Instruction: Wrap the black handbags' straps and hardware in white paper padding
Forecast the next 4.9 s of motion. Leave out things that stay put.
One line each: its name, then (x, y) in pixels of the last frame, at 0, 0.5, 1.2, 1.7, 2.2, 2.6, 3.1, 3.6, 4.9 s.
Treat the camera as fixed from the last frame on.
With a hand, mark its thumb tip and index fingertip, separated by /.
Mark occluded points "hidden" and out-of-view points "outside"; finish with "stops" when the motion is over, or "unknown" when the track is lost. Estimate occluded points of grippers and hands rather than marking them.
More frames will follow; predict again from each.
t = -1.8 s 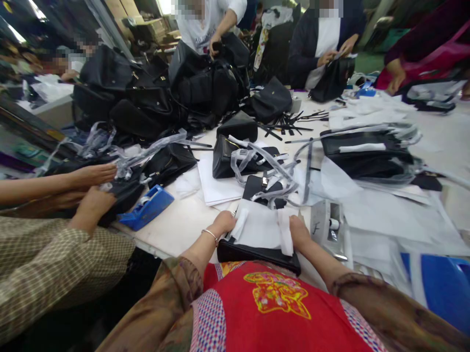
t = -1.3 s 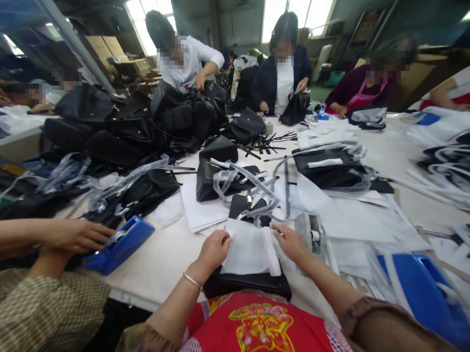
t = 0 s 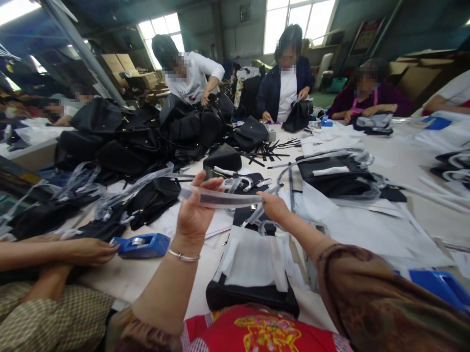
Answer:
black strap in translucent sleeve: (224, 199) (180, 206) (246, 212) (246, 218) (241, 216) (242, 217) (190, 195) (166, 176) (141, 172)
left hand: (197, 187)/(205, 174) (96, 197)/(132, 206) (224, 247)/(231, 238) (243, 231)/(251, 239) (239, 228)/(246, 236) (233, 236)/(239, 248) (143, 215)/(166, 221) (90, 192)/(121, 198) (61, 162)/(87, 164)
right hand: (264, 202)/(255, 195) (264, 195)/(262, 181) (244, 200)/(245, 205) (238, 223)/(244, 232) (237, 220)/(245, 233) (243, 202)/(250, 206) (245, 196)/(248, 206) (248, 230)/(243, 229) (237, 224)/(239, 220)

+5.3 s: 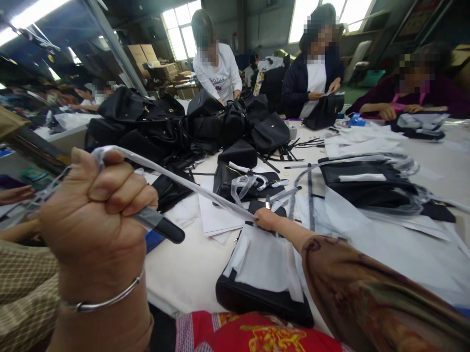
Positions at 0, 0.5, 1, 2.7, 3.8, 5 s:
black strap in translucent sleeve: (169, 175) (185, 164) (236, 197) (236, 274) (231, 259) (239, 255)
left hand: (84, 151)/(114, 156) (136, 162)/(144, 150) (252, 216)/(250, 210) (252, 315)/(245, 301) (240, 282)/(234, 284) (247, 297)/(246, 306)
right hand: (256, 221)/(257, 223) (265, 222)/(259, 219) (242, 244)/(246, 254) unknown

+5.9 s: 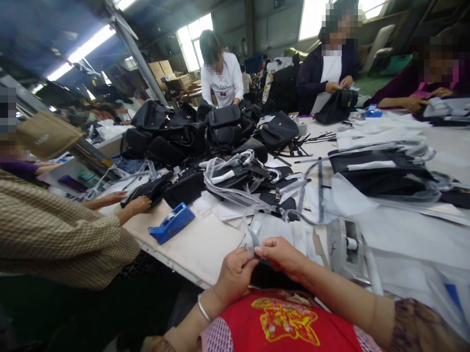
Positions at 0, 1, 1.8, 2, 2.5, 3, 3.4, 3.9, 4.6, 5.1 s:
black strap in translucent sleeve: (252, 232) (245, 228) (250, 218) (244, 215) (244, 221) (243, 212) (238, 206) (245, 216) stops
left hand: (257, 259)/(261, 264) (237, 244)/(232, 252) (242, 230)/(237, 238) (239, 225)/(235, 232) (229, 220)/(228, 224) (234, 211)/(232, 219) (224, 201)/(223, 202) (231, 205)/(234, 203) (234, 204)/(237, 205) (233, 206)/(234, 208)
right hand: (256, 247)/(264, 257) (243, 253)/(245, 263) (244, 245)/(245, 248) (254, 227)/(254, 229) (268, 213)/(262, 213) (269, 211)/(263, 211) (269, 211)/(263, 211) (269, 213)/(271, 215) (267, 215)/(269, 218) (272, 213)/(270, 216)

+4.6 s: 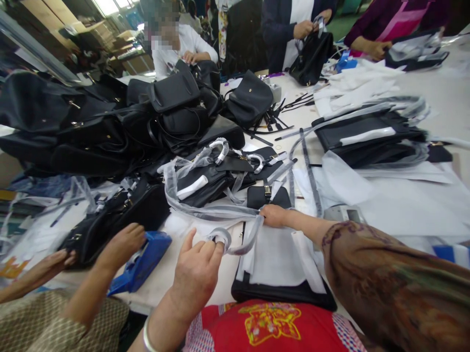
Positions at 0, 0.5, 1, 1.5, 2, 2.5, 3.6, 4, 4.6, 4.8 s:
black strap in translucent sleeve: (242, 246) (240, 244) (241, 243) (242, 248) (238, 273) (241, 262) (229, 250) (240, 267) (209, 229) (211, 221)
left hand: (219, 250)/(223, 247) (217, 249)/(219, 249) (225, 241)/(227, 247) (225, 252)/(222, 260) (226, 293)/(223, 300) (228, 287)/(226, 282) (232, 256)/(231, 266) (225, 254)/(246, 248) (214, 243)/(225, 237) (223, 251)/(229, 249)
right hand: (260, 222)/(263, 223) (266, 221)/(264, 224) (236, 235)/(245, 241) (254, 250)/(254, 254) (245, 261)/(248, 269) (243, 244)/(244, 238) (236, 274)/(222, 258) (236, 267)/(232, 251) (221, 290)/(227, 302) (240, 277)/(242, 286)

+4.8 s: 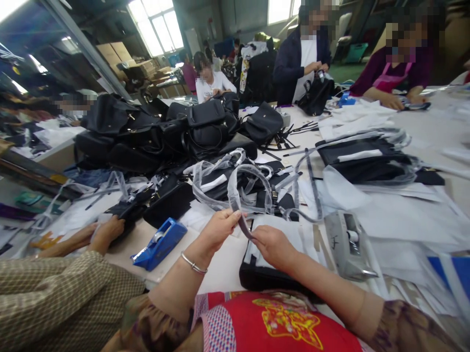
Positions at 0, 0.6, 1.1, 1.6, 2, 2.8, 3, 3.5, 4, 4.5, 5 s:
black strap in translucent sleeve: (235, 196) (241, 200) (253, 202) (249, 203) (248, 206) (249, 206) (250, 207) (260, 208) (256, 211) (262, 217) (261, 222)
left hand: (244, 211)/(246, 216) (254, 233)/(258, 237) (255, 233)/(251, 232) (251, 236)/(250, 242) (252, 238)/(250, 247) (255, 244)/(253, 253) (256, 240)/(250, 248) (256, 240)/(254, 246) (254, 235)/(247, 241) (260, 245)/(255, 252) (261, 241)/(256, 246)
right hand: (252, 239)/(253, 247) (258, 227)/(261, 227) (260, 241)/(257, 248) (258, 234)/(257, 234) (253, 240)/(261, 249) (252, 239)/(258, 246) (255, 241)/(261, 250) (256, 235)/(261, 243) (258, 246)/(255, 251) (257, 235)/(265, 243) (260, 234)/(266, 244)

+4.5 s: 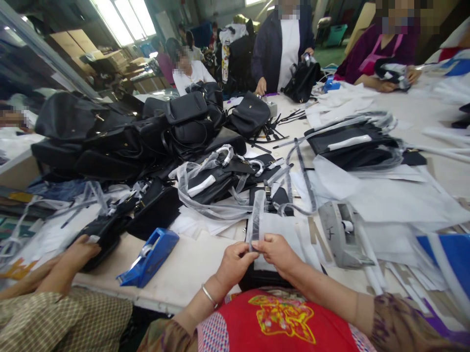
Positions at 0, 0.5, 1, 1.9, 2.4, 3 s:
folded white paper strip: hidden hidden hidden (254, 242) (253, 239) (260, 229)
left hand: (256, 251)/(252, 259) (257, 247)/(252, 252) (253, 232)/(247, 237) (262, 227)/(259, 232) (252, 241)/(250, 249) (260, 235)/(259, 241)
right hand: (251, 242)/(261, 248) (255, 241)/(262, 249) (255, 245)/(258, 248) (261, 222)/(265, 229) (261, 222)/(270, 226) (261, 237)/(269, 236)

